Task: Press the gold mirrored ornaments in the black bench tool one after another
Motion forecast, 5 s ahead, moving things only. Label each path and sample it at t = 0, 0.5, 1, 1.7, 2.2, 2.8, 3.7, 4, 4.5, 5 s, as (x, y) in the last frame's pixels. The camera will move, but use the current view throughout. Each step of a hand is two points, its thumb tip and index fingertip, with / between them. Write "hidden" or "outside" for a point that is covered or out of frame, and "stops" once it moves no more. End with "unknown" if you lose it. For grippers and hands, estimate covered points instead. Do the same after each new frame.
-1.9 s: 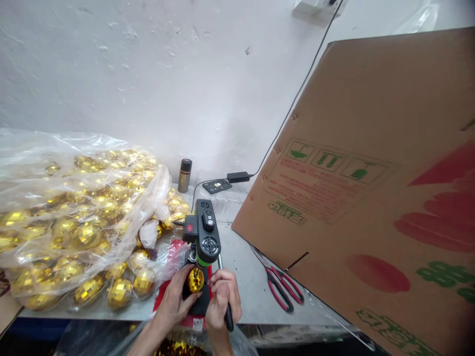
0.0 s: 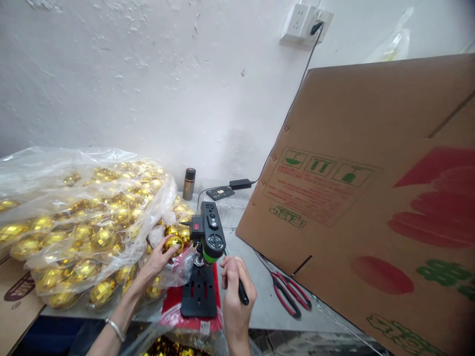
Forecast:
gold mirrored ornament: (174, 245) (187, 280) (192, 282) (198, 284) (201, 283) (202, 284) (202, 284) (202, 284) (200, 282) (188, 316)
black-handled press lever: (241, 290) (241, 286) (242, 289) (242, 292) (243, 292) (236, 310) (235, 311) (234, 310) (226, 309) (236, 299)
left hand: (177, 242)/(175, 237) (185, 272)/(184, 267) unknown
right hand: (233, 259)/(220, 276) (233, 256)/(221, 276) (233, 259)/(222, 278) (233, 261)/(221, 279) (233, 262)/(222, 280) (228, 281)/(216, 291) (227, 283)/(216, 294) (227, 282)/(216, 294) (227, 284)/(213, 296) (231, 268)/(218, 285)

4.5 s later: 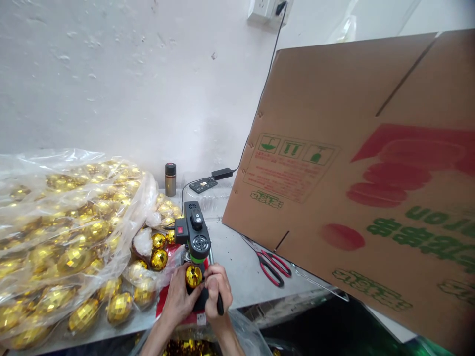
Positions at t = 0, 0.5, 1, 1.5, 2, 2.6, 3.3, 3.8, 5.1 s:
gold mirrored ornament: (193, 276) (184, 313) hidden hidden hidden hidden hidden hidden hidden
gold mirrored ornament: (158, 241) (158, 241) (164, 253) (176, 272) (190, 277) stops
black-handled press lever: (219, 300) (227, 289) (227, 291) (229, 285) (229, 287) (230, 292) (228, 303) (227, 303) (225, 301)
left hand: (199, 279)/(191, 264) (168, 289)/(165, 266) (169, 255)/(167, 245) (177, 265)/(170, 261) (193, 281)/(189, 265) (200, 281)/(193, 271) (201, 285)/(194, 274) (201, 284)/(194, 274) (199, 281)/(193, 269)
right hand: (217, 276)/(206, 290) (220, 261)/(208, 279) (218, 263)/(209, 282) (219, 257)/(210, 276) (219, 261)/(211, 277) (219, 264)/(210, 280) (218, 276)/(206, 286) stops

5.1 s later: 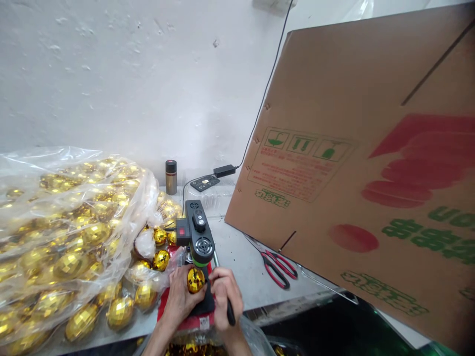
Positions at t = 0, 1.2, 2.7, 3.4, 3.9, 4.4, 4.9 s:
gold mirrored ornament: (161, 260) (179, 272) (195, 281) (195, 282) (195, 281) (196, 281) (188, 313)
black-handled press lever: (229, 310) (238, 282) (232, 310) (232, 311) (232, 310) (219, 307) (235, 301)
left hand: (201, 283)/(195, 270) (180, 269)/(176, 257) (199, 287)/(194, 275) (199, 288)/(193, 276) (199, 288)/(194, 274) (200, 288)/(195, 273) (193, 325)/(180, 278)
right hand: (221, 280)/(209, 292) (225, 251)/(218, 277) (222, 282)/(208, 294) (221, 282)/(209, 293) (219, 281)/(209, 294) (218, 290)/(206, 297) (222, 268)/(211, 285)

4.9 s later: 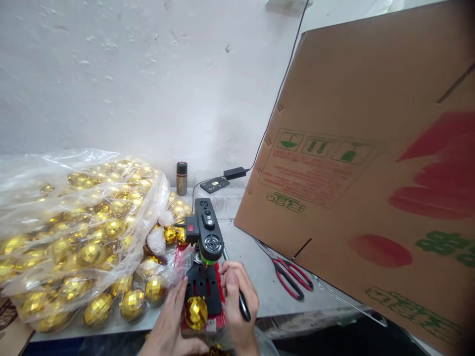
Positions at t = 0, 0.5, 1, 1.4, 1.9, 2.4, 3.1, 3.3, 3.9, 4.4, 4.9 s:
gold mirrored ornament: (170, 235) (177, 253) (186, 272) (199, 281) (203, 281) (203, 281) (203, 280) (203, 281) (203, 281) hidden hidden
black-handled press lever: (242, 304) (240, 305) (245, 285) (245, 293) (241, 307) (238, 312) (237, 310) (237, 310) (246, 294) (240, 306) (246, 288)
right hand: (230, 269)/(219, 285) (232, 274)/(218, 289) (232, 252)/(224, 277) (233, 258)/(223, 281) (232, 274)/(219, 293) (231, 282)/(217, 294) (229, 282)/(217, 294) (230, 283)/(217, 296) (234, 265)/(223, 285) (231, 274)/(218, 292) (234, 255)/(225, 281)

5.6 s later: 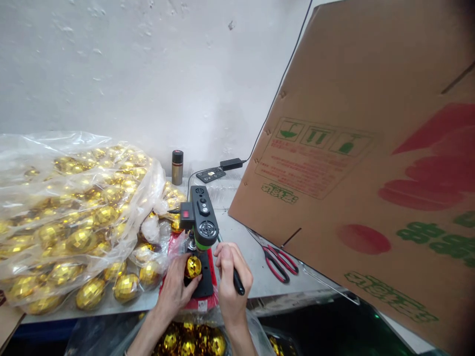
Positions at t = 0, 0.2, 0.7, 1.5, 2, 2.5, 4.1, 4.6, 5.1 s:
black-handled press lever: (237, 280) (237, 282) (238, 286) (234, 297) (233, 296) (231, 294) (234, 268) stops
left hand: (195, 273)/(192, 255) (193, 277)/(191, 258) (200, 274)/(197, 261) (201, 277)/(198, 264) (200, 276)/(198, 262) (200, 276)/(198, 260) outside/(141, 354) (167, 337)/(179, 320) (145, 265)/(158, 255)
right hand: (228, 248)/(217, 271) (228, 249)/(216, 267) (228, 252)/(215, 267) (224, 268)/(211, 279) (225, 268)/(212, 280) (223, 268)/(212, 280) outside (178, 311)/(182, 305) (170, 335)/(159, 328)

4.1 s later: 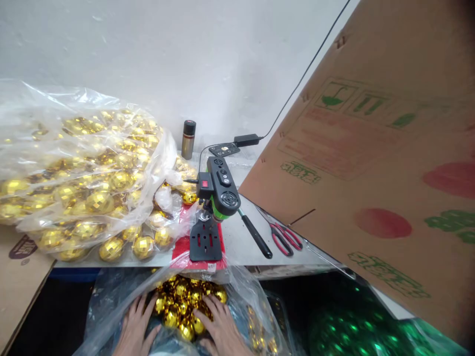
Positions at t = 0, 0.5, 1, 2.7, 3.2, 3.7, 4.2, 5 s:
gold mirrored ornament: (163, 237) (163, 237) (164, 238) (188, 260) (198, 234) (206, 235) stops
black-handled press lever: (258, 238) (258, 238) (258, 238) (258, 238) (258, 238) (258, 238) (250, 260) (248, 263)
left hand: (150, 321)/(156, 298) (177, 288)/(187, 276) (159, 231)/(170, 223) (192, 269)/(188, 245) (201, 236)/(192, 224) (207, 242)/(205, 226) (210, 244)/(207, 228) (208, 245)/(207, 229)
right hand: (202, 346)/(192, 314) (187, 269)/(191, 265) (183, 287)/(174, 281) unknown

